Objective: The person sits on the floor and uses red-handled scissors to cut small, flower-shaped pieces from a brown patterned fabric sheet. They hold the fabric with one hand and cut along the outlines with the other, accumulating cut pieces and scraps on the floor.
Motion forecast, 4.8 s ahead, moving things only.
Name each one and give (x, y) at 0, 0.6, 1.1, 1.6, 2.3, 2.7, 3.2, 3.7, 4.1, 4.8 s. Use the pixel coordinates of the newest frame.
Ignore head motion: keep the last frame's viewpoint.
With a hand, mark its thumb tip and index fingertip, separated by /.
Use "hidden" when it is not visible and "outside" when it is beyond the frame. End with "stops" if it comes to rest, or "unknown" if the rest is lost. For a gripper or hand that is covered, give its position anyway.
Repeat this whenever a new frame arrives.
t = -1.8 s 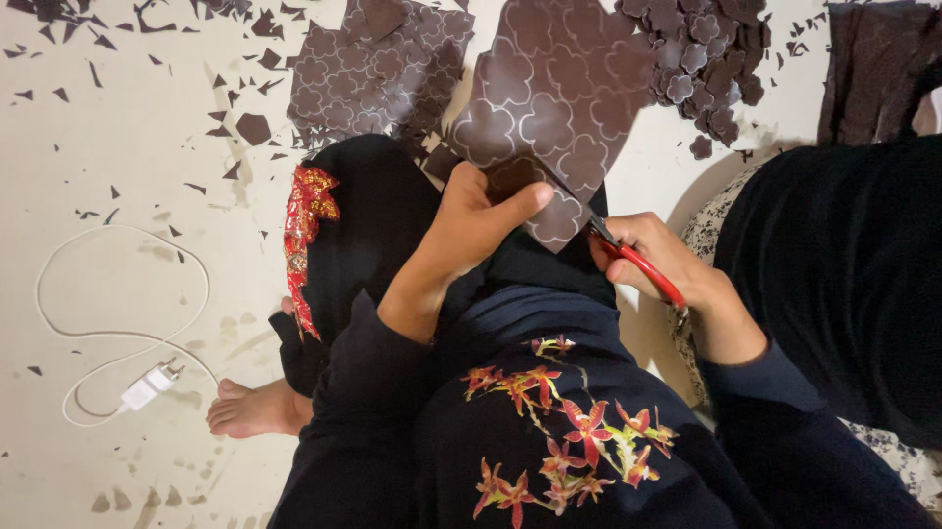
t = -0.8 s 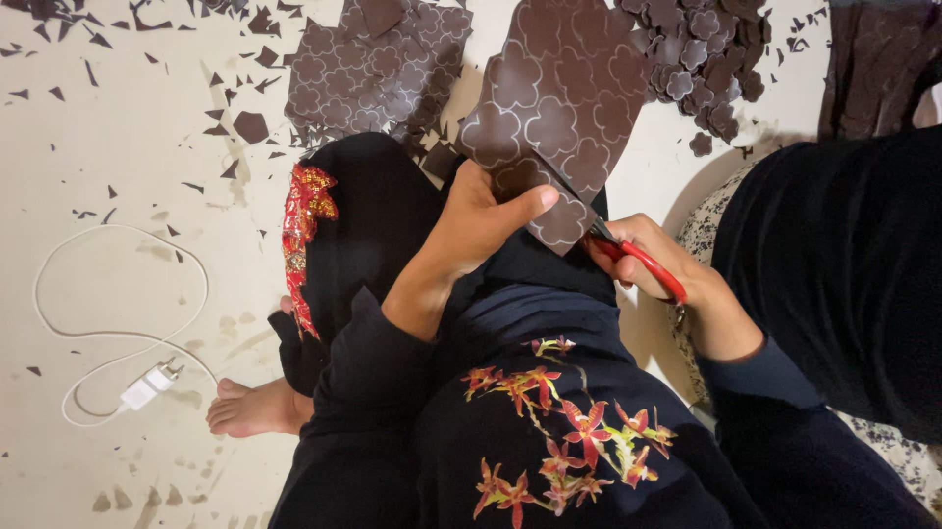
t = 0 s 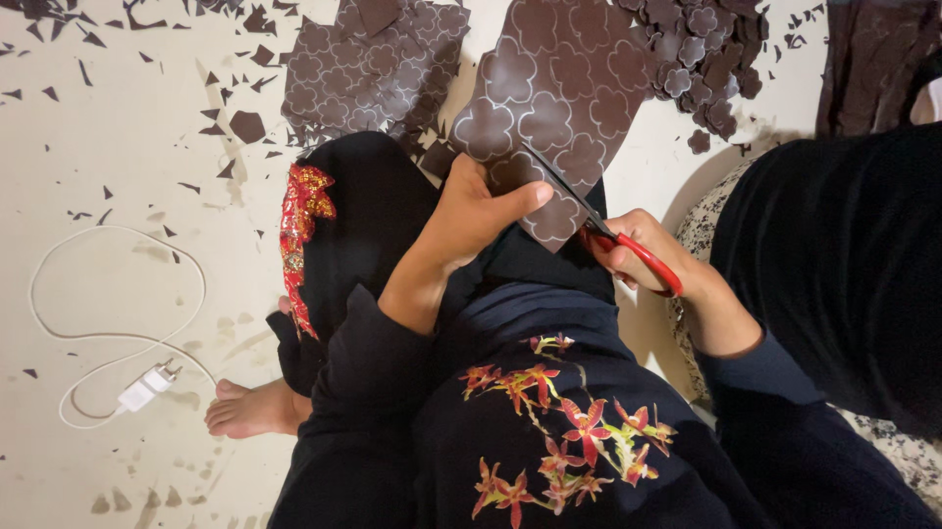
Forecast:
red-handled scissors: (602, 228) (599, 223) (590, 213) (598, 195) (574, 207) (572, 212) (571, 210) (573, 211) (573, 212) (580, 181)
large brown flower-patterned sheet: (556, 100) (567, 100) (562, 86) (339, 72) stops
small brown flower fabric piece: hidden hidden (524, 206) (485, 155) (517, 176) (515, 177) (517, 174) (515, 174) (514, 173) (522, 158)
left hand: (544, 193)/(543, 162) (547, 201)/(543, 158) (531, 194)/(523, 145) (490, 154)/(483, 119) (532, 169)/(530, 171) (530, 166)/(523, 176) (533, 166)/(525, 177) (531, 168)/(525, 176) (530, 168)/(524, 175) (509, 154)/(509, 144)
right hand: (617, 259)/(618, 269) (620, 250)/(619, 264) (612, 238)/(594, 258) (591, 222)/(580, 222) (565, 232)/(556, 225) (573, 233)/(550, 231) (584, 234)/(565, 247) (587, 235)/(582, 253) (588, 234)/(588, 259) (561, 205)/(557, 204)

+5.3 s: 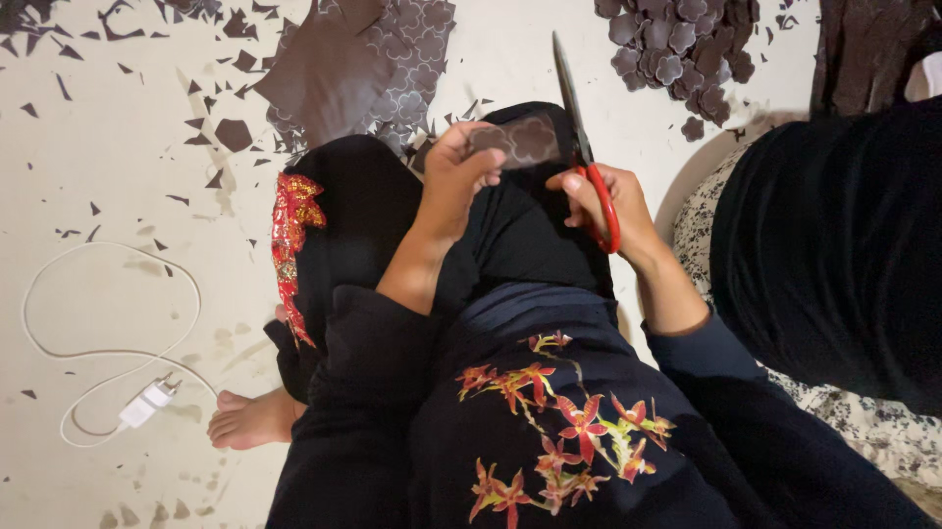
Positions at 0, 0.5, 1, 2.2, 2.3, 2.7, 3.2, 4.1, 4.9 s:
red-handled scissors: (586, 156) (575, 195) (555, 202) (563, 202) (564, 201) (569, 198) (570, 195) (565, 200) (561, 204)
small brown flower fabric piece: (508, 144) (474, 107) (506, 139) (509, 151) (508, 151) (508, 152) (507, 152) (500, 152) (498, 151)
left hand: (501, 153)/(498, 130) (474, 132)/(455, 110) (514, 154)/(493, 138) (522, 162)/(506, 140) (522, 162)/(506, 139) (522, 163)/(506, 137) (518, 159)/(499, 130) (511, 157)/(487, 121) (507, 157)/(488, 122)
right hand: (570, 178)/(558, 187) (572, 220)/(553, 222) (557, 230)/(531, 223) (578, 236)/(563, 236) (579, 236)/(568, 237) (583, 233)/(577, 239) (589, 227)/(575, 235) (580, 229)/(579, 240) (588, 222)/(565, 254)

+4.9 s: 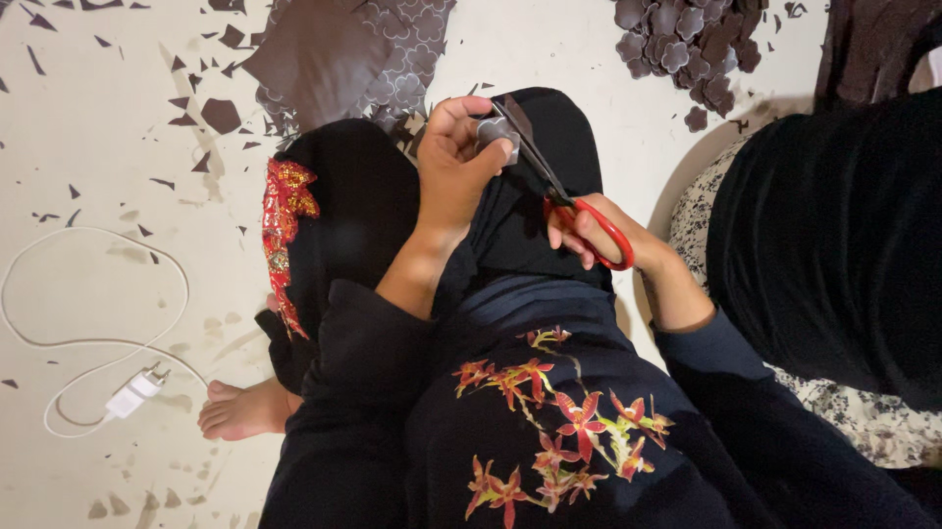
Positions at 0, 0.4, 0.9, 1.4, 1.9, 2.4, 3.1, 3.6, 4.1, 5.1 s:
small brown flower fabric piece: (497, 138) (496, 139) (489, 141) (485, 135) (488, 141) (502, 157) (495, 142) stops
left hand: (506, 144)/(488, 108) (504, 146)/(489, 98) (500, 145)/(502, 95) (497, 140)/(499, 91) (499, 146)/(502, 100) (511, 164)/(520, 133) (502, 147)/(509, 112) (493, 130)/(480, 117) (501, 136)/(488, 121) (500, 133)/(489, 118)
right hand: (589, 214)/(562, 245) (588, 216)/(546, 248) (568, 222)/(539, 241) (535, 229)/(539, 223) (545, 225)/(539, 226) (564, 221)/(544, 231) (562, 199)/(543, 222) (543, 211)/(532, 216) (548, 214)/(532, 222) (569, 211)/(556, 239)

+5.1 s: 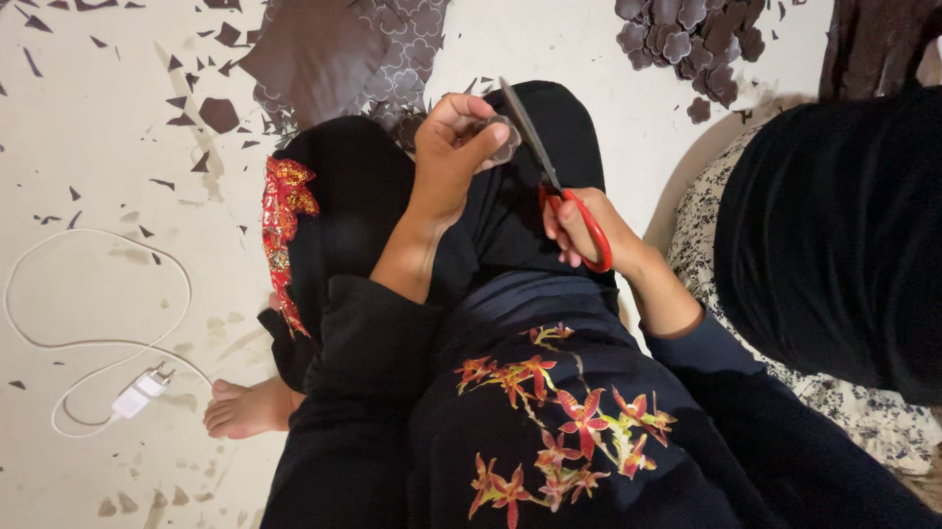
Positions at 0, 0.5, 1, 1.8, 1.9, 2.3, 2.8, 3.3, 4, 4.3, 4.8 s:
red-handled scissors: (553, 182) (569, 173) (566, 171) (562, 177) (563, 177) (572, 169) (566, 165) (568, 152) (570, 148) (563, 150) (617, 133)
small brown flower fabric piece: hidden hidden hidden hidden hidden hidden hidden hidden hidden (469, 63) (545, 160)
left hand: (500, 127)/(489, 113) (511, 141)/(505, 116) (516, 153)/(515, 141) (512, 145)/(511, 157) (513, 146)/(510, 159) (496, 133)/(511, 139) (480, 122)/(498, 130) outside (416, 87)/(410, 80) (491, 80)/(478, 57) (548, 164)/(558, 147)
right hand: (570, 206)/(557, 234) (564, 203)/(556, 203) (565, 203)/(556, 205) (567, 207)/(557, 218) (571, 204)/(560, 222) (583, 192)/(561, 216) (573, 177)/(553, 210) (585, 157)/(555, 205) (582, 152)/(554, 203) (564, 163)/(539, 196) (577, 168)/(561, 190)

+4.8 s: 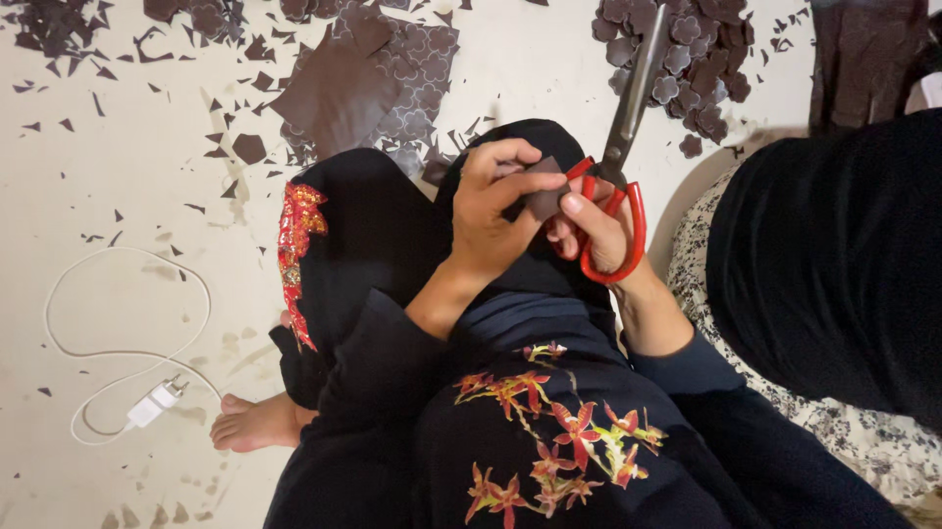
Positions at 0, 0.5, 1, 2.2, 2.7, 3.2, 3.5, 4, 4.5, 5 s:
red-handled scissors: (611, 165) (632, 181) (585, 207) (572, 231) stops
small brown flower fabric piece: (543, 188) (545, 214) (524, 184) (531, 196) (529, 198) (519, 193) (515, 191) (506, 181) (522, 189) (522, 190)
left hand: (545, 191)/(552, 174) (551, 226)/(566, 183) (534, 189)/(537, 166) (539, 199)/(533, 199) (538, 204)/(534, 197) (529, 198)/(525, 199) (527, 192)/(522, 196) (521, 187)/(517, 187) (537, 194)/(530, 201) (538, 193)/(531, 201)
right hand: (574, 197)/(560, 218) (578, 216)/(574, 214) (591, 254)/(544, 221) (622, 278)/(556, 274) (634, 279)/(581, 278) (630, 277)/(594, 277) (630, 274)/(600, 283) (624, 275)/(599, 284) (631, 279)/(564, 282) (632, 276)/(585, 291)

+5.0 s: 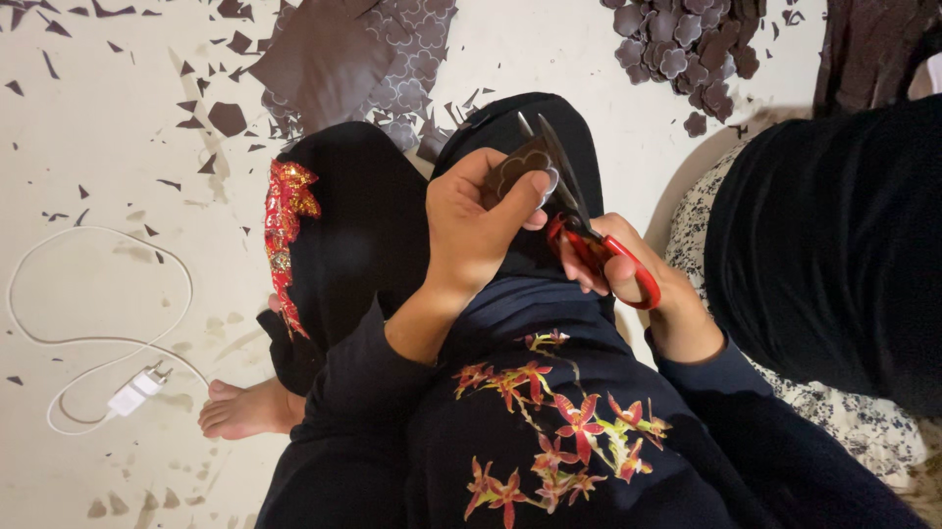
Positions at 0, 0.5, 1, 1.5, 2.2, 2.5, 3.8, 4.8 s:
right hand: (636, 264)/(583, 275) (638, 265)/(590, 277) (628, 269)/(568, 272) (622, 269)/(583, 278) (620, 272)/(570, 264) (610, 268)/(573, 270) (627, 267)/(582, 258) (629, 282)/(547, 258)

